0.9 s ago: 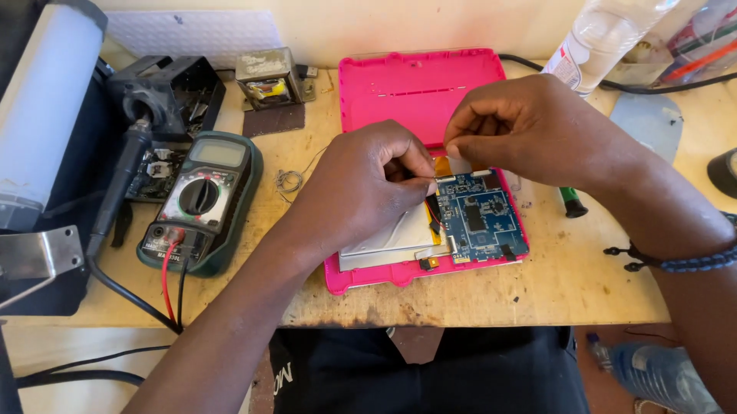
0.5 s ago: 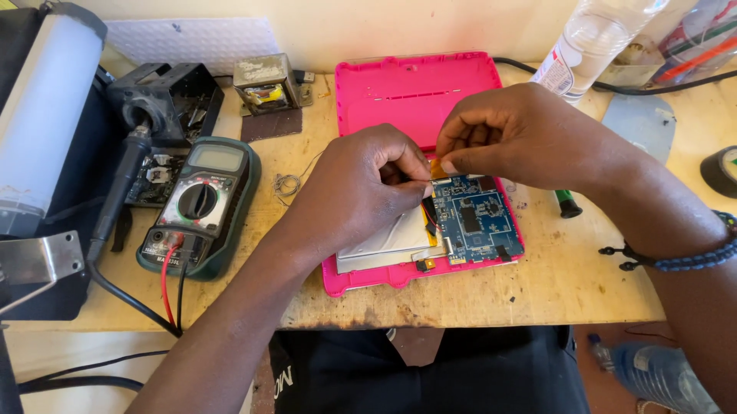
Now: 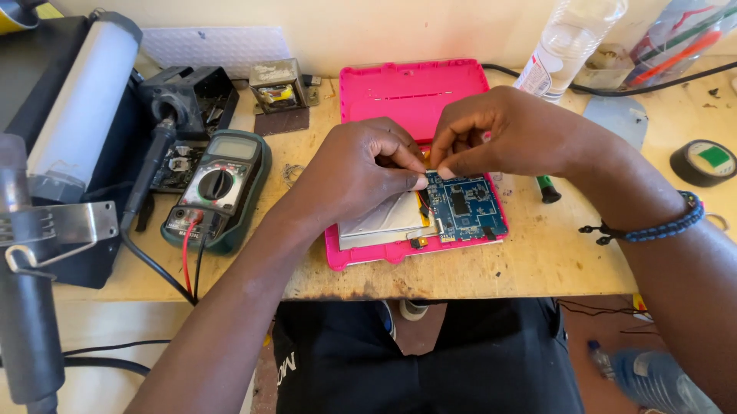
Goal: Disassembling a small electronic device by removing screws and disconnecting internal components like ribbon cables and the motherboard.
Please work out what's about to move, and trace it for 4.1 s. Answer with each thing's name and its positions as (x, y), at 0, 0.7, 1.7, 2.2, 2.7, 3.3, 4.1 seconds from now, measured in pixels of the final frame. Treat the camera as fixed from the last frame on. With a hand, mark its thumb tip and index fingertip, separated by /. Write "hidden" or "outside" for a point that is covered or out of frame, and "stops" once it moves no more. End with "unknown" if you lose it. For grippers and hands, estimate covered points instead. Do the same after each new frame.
left hand: (428, 180)/(428, 175) (420, 184)/(428, 169) (424, 180)/(421, 178) (424, 179)/(415, 178) (418, 180)/(416, 177) (412, 178)/(414, 176) (414, 176)/(410, 172)

